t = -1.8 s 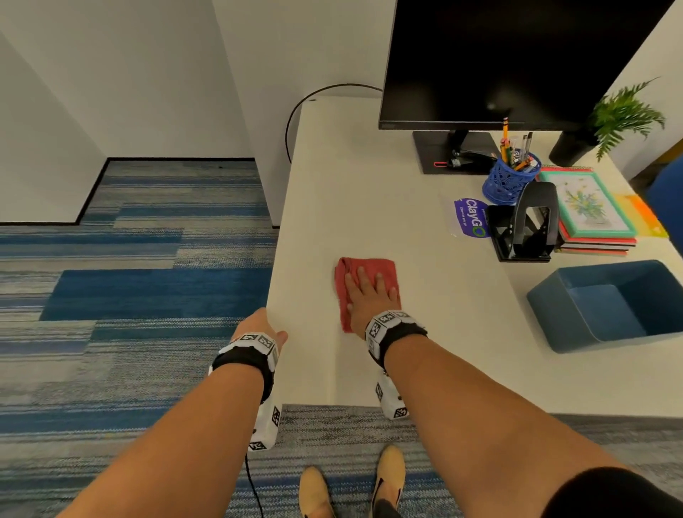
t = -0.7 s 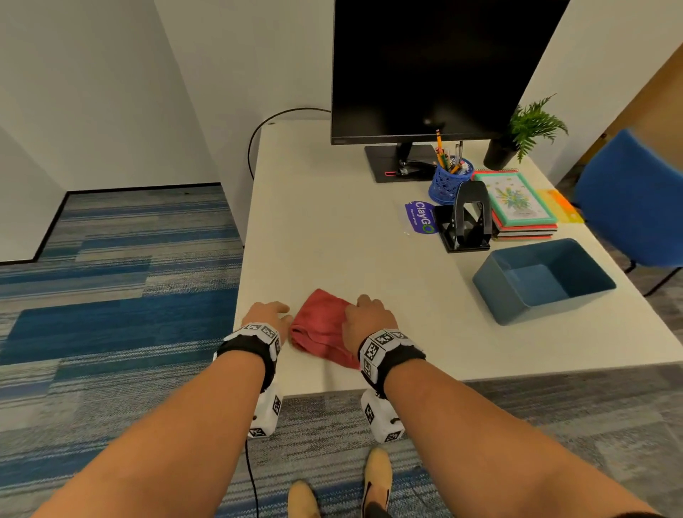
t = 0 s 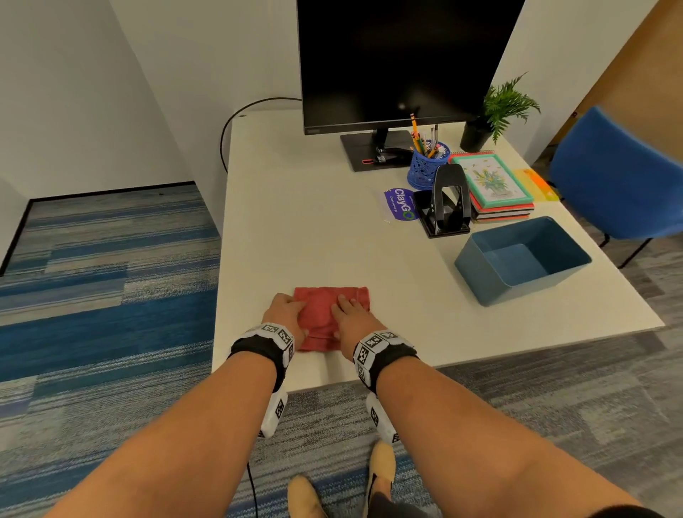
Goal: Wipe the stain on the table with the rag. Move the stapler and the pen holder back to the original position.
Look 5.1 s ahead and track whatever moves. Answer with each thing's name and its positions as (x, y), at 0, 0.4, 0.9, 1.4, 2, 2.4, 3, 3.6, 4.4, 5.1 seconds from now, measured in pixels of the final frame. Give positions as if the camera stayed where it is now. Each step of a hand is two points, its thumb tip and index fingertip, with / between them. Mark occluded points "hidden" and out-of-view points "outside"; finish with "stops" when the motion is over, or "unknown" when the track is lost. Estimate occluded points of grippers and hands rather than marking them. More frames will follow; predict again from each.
red cloth rag: (329, 316) (354, 313) (403, 295) (420, 283) (414, 281) (415, 277) (418, 276) (432, 261) stops
left hand: (307, 329)/(301, 298) (338, 326)/(326, 292) (387, 310)/(367, 278) (402, 294)/(381, 272) (396, 288)/(384, 261) (399, 283)/(387, 257) (391, 270)/(385, 256) (409, 231)/(397, 222) (442, 202)/(423, 201) (433, 200)/(421, 201)
right hand: (342, 335)/(336, 301) (369, 329)/(358, 298) (420, 311)/(400, 283) (434, 299)/(413, 274) (420, 293)/(415, 270) (423, 295)/(416, 260) (422, 265)/(419, 260) (444, 220)/(444, 219) (473, 190)/(471, 192) (458, 192)/(457, 195)

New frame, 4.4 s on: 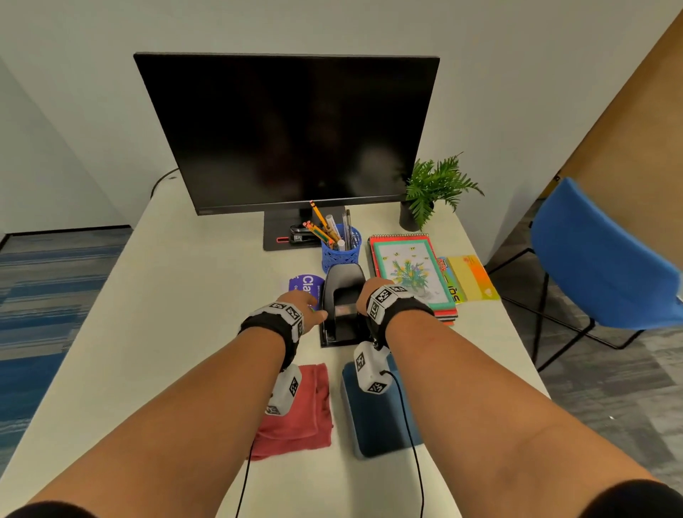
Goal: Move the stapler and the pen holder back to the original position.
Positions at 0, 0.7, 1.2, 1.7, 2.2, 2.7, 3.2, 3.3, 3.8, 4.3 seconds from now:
black hole punch (stapler): (344, 305) (335, 304) (265, 297) (164, 309) (127, 316) (125, 314) (115, 310) stops
left hand: (326, 312)/(314, 304) (322, 306)/(313, 303) (254, 306)/(242, 298) (140, 317)/(134, 307) (98, 324)/(94, 315) (99, 312)/(97, 293) (133, 288)/(121, 263) (147, 284)/(138, 259) (259, 273)/(251, 253) (315, 273)/(308, 248)
right hand: (365, 300)/(370, 299) (352, 299)/(356, 300) (272, 294)/(283, 293) (170, 309)/(183, 303) (129, 316)/(144, 311) (130, 307)/(145, 303) (173, 294)/(185, 287) (190, 289)/(199, 284) (302, 266)/(307, 268) (347, 261)/(354, 253)

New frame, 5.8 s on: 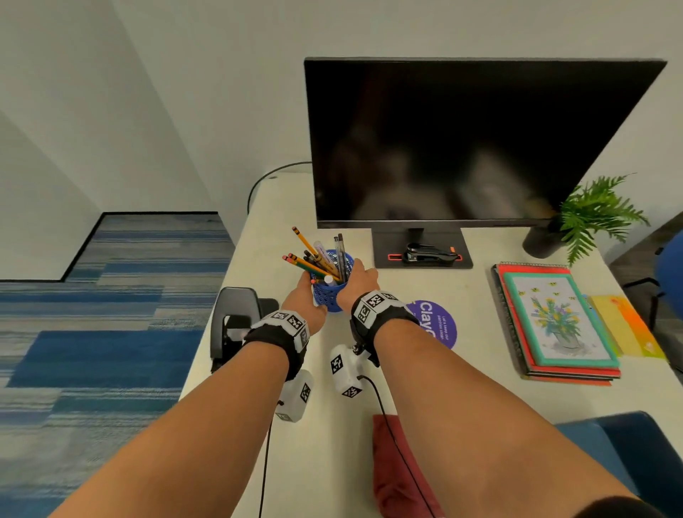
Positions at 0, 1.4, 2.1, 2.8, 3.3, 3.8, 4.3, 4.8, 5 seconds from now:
red cloth rag: (403, 472) (403, 472) (403, 472) (405, 436) (413, 440) (409, 422) (450, 384) (456, 340) (454, 323)
blue pen holder with pencils: (332, 283) (302, 276) stops
left hand: (326, 304)/(313, 267) (307, 323)/(292, 278) (353, 367)/(345, 323) (387, 447)/(381, 414) (396, 438)/(400, 413) (375, 409)/(374, 377) (390, 391)/(374, 342) (392, 368)/(370, 319) (391, 369)/(368, 319)
right hand: (335, 293)/(353, 266) (329, 318)/(340, 290) (397, 374)/(402, 349) (467, 440)/(465, 421) (469, 439)/(469, 423) (427, 450)/(419, 416) (444, 409)/(452, 364) (447, 357)/(458, 317) (442, 337)/(455, 300)

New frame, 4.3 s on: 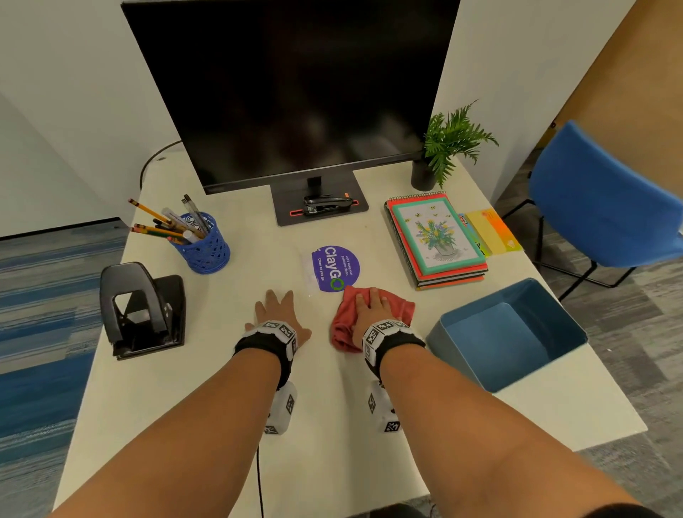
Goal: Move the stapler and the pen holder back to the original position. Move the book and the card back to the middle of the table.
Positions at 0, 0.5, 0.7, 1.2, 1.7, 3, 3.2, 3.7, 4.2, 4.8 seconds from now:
red cloth rag: (369, 317) (371, 275) (368, 260) (344, 246) (347, 245) (358, 341) (353, 353) (344, 368) (350, 374) (359, 388)
left hand: (307, 331)/(287, 292) (308, 312)/(282, 274) (307, 313)/(281, 275) (306, 315)/(282, 276) (304, 317)/(283, 277) (301, 361)/(286, 321) (303, 350)/(291, 325) (327, 359)/(324, 339) (330, 375)/(327, 342) (371, 278)/(363, 265)
right hand: (355, 332)/(359, 294) (355, 290)/(362, 254) (349, 274)/(358, 240) (334, 263)/(328, 231) (337, 263)/(330, 229) (346, 373)/(338, 322) (347, 383)/(333, 338) (359, 363)/(357, 347) (366, 355)/(366, 341) (420, 269)/(422, 264)

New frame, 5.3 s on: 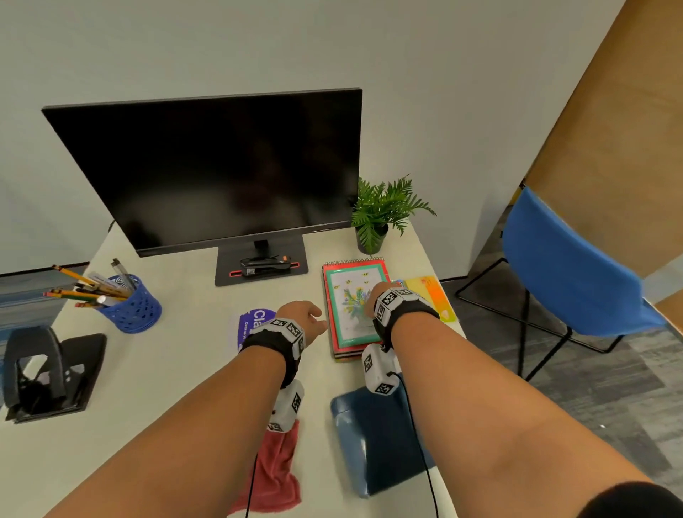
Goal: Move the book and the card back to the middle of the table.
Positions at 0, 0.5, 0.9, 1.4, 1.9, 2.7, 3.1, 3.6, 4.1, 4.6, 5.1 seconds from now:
teal-framed flower picture card: (357, 303) (357, 304) (335, 304) (269, 294) (212, 298) (188, 285) (190, 280) (194, 280) (188, 279) stops
left hand: (327, 321)/(316, 312) (341, 331)/(323, 317) (313, 341)/(307, 330) (257, 339)/(243, 325) (197, 337)/(184, 321) (169, 321)/(163, 298) (170, 319)/(168, 289) (176, 324)/(172, 290) (177, 328)/(171, 301) (245, 315)/(245, 302) (310, 318)/(307, 308)
right hand: (370, 310)/(377, 311) (374, 309)/(378, 313) (363, 295)/(366, 303) (285, 289)/(292, 286) (236, 302)/(242, 296) (213, 289)/(219, 280) (213, 287)/(216, 277) (220, 298)/(226, 274) (235, 292)/(246, 275) (307, 297)/(315, 292) (374, 312)/(376, 307)

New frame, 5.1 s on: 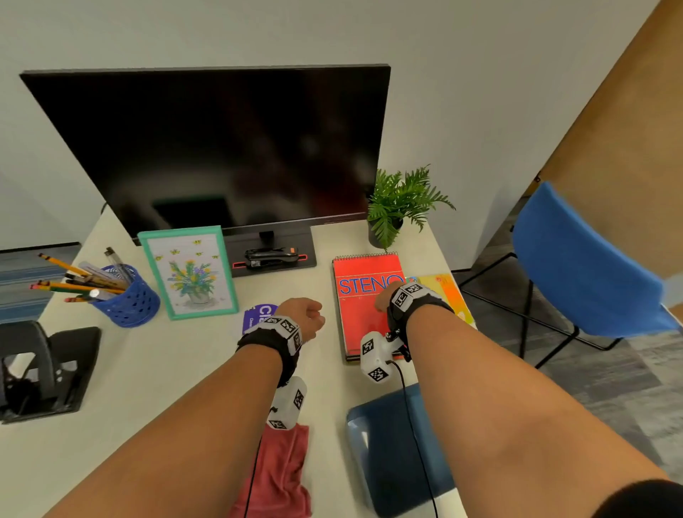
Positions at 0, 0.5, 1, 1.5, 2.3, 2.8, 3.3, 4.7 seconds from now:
red STENO notebook: (369, 303) (372, 303) (363, 305) (344, 302) (292, 323) (306, 326) (288, 324) (286, 317)
left hand: (321, 317)/(318, 306) (346, 323)/(332, 307) (342, 326)/(334, 320) (323, 323)/(316, 317) (264, 344)/(260, 333) (280, 348)/(278, 341) (257, 352)/(256, 348) (360, 333)/(353, 312)
right hand: (390, 314)/(392, 308) (402, 316)/(404, 307) (399, 315)/(398, 306) (382, 312)/(381, 303) (319, 339)/(326, 332) (334, 334)/(339, 327) (320, 327)/(321, 330) (409, 327)/(411, 317)

